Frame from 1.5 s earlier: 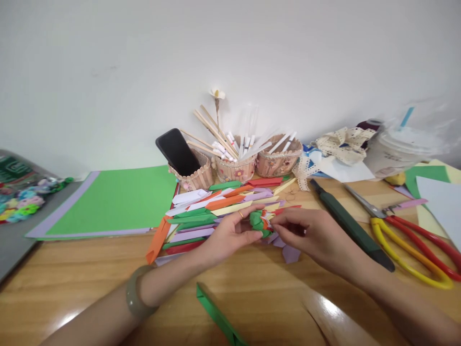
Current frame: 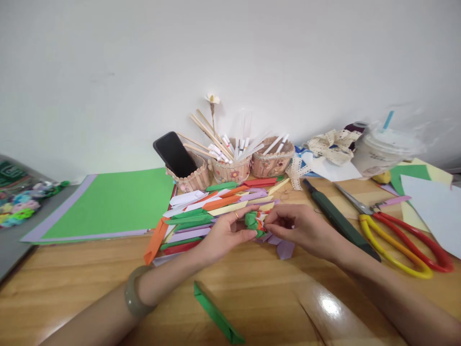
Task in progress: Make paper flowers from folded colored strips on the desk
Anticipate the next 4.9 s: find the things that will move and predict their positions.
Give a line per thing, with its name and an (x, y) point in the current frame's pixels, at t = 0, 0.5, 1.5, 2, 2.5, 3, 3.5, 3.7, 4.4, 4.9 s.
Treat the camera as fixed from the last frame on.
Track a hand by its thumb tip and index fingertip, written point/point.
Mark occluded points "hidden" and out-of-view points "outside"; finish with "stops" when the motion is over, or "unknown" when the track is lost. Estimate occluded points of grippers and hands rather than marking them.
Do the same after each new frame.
multicolored paper flower: (255, 222) (254, 221) (253, 219) (252, 218) (254, 220) (256, 223) (256, 222) (253, 218) (252, 217) (251, 212)
left hand: (262, 235)/(263, 207) (260, 233)/(261, 202) (261, 231)/(258, 197) (258, 232)/(259, 200) (260, 233)/(261, 201) (261, 236)/(264, 203) (262, 235)/(263, 203) (260, 231)/(260, 200) (258, 229)/(258, 199) (254, 221)/(254, 196)
right hand: (267, 226)/(268, 233) (267, 226)/(266, 233) (264, 226)/(262, 230) (266, 226)/(263, 230) (264, 228)/(265, 235) (262, 230)/(268, 237) (264, 229)/(268, 236) (263, 226)/(264, 231) (267, 222)/(263, 223) (274, 223)/(261, 214)

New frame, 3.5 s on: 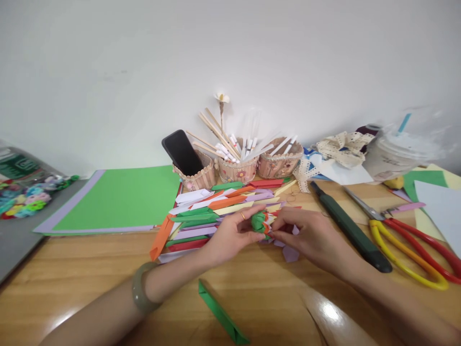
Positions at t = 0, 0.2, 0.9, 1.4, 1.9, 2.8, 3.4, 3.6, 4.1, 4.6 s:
multicolored paper flower: (262, 223) (260, 220) (259, 218) (258, 213) (257, 211) (258, 215) stops
left hand: (269, 237)/(270, 204) (267, 233)/(267, 201) (266, 231)/(265, 200) (262, 222)/(261, 197) (255, 216)/(255, 195) (264, 225)/(262, 212) (263, 225)/(261, 211) (265, 228)/(263, 212) (263, 226)/(267, 211) (264, 224)/(264, 208)
right hand: (271, 230)/(275, 238) (269, 228)/(270, 233) (274, 224)/(270, 225) (281, 225)/(268, 215) (285, 222)/(271, 214) (279, 223)/(271, 219) (275, 220)/(269, 219) (275, 222)/(271, 223) (276, 226)/(272, 235) (275, 226)/(270, 231)

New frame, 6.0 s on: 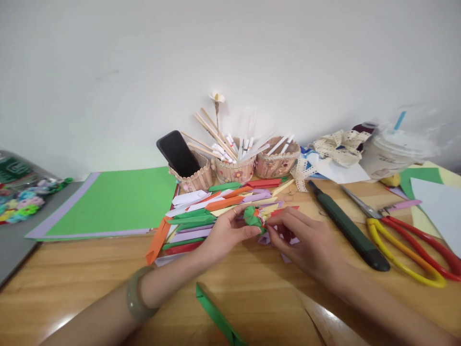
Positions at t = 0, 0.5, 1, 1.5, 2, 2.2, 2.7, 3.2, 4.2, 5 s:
right hand: (272, 226)/(266, 229) (267, 226)/(263, 231) (267, 223)/(259, 223) (265, 224)/(264, 230) (267, 229)/(265, 235) (266, 230)/(263, 235) (266, 225)/(262, 232) (267, 224)/(262, 229) (264, 231)/(266, 238) (267, 224)/(262, 227)

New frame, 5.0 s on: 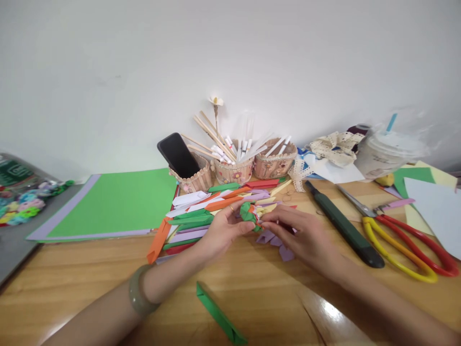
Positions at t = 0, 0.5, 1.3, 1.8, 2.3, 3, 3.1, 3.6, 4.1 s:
left hand: (259, 225)/(253, 203) (255, 221)/(250, 202) (251, 238)/(255, 201) (258, 240)/(253, 205) (260, 237)/(249, 200) (262, 238)/(252, 203) (263, 238)/(252, 205) (264, 245)/(253, 211) (263, 243)/(259, 208)
right hand: (265, 223)/(260, 226) (271, 222)/(266, 222) (273, 316)/(276, 329) unknown

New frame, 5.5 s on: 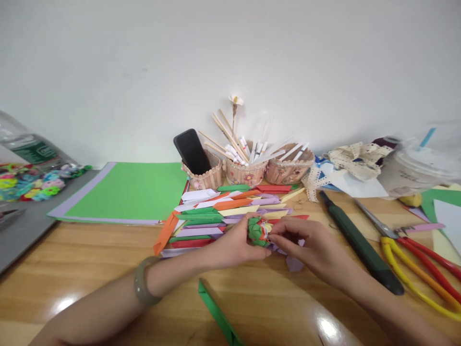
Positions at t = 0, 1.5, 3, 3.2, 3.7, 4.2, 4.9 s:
multicolored paper flower: (259, 232) (257, 223) (257, 226) (256, 225) (256, 225) (253, 219) (252, 218)
left hand: (275, 255)/(268, 218) (263, 220)/(260, 213) (264, 219)/(260, 215) (264, 218)/(259, 212) (264, 217)/(260, 212) (256, 208)/(256, 212) (249, 202)/(261, 214)
right hand: (270, 235)/(271, 247) (266, 235)/(263, 244) (262, 235)/(265, 245) (263, 232)/(262, 243) (265, 234)/(263, 243) (273, 225)/(264, 227) (271, 241)/(257, 230)

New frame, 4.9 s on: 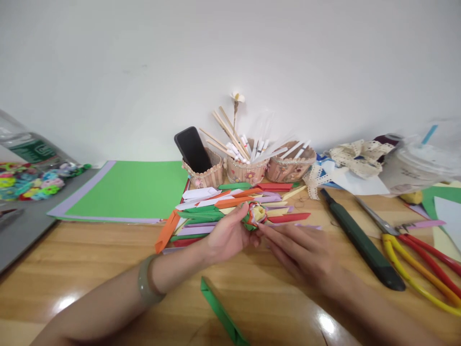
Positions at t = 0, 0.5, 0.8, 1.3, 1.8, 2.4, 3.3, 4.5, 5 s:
multicolored paper flower: (254, 216) (257, 227) (257, 230) (266, 219) (263, 217) stops
left hand: (251, 200)/(263, 212) (248, 198)/(271, 227) (248, 201)/(268, 219) (260, 212)/(270, 203) (256, 209)/(265, 194) (257, 208)/(265, 196) (259, 211)/(265, 197) (261, 209)/(265, 199) (262, 213)/(263, 201)
right hand: (274, 239)/(260, 228) (274, 230)/(267, 229) (270, 235)/(267, 242) (276, 228)/(276, 234) (275, 227)/(273, 227) (272, 224)/(269, 224) (271, 222)/(268, 223) (277, 224)/(269, 224) (276, 221)/(273, 222)

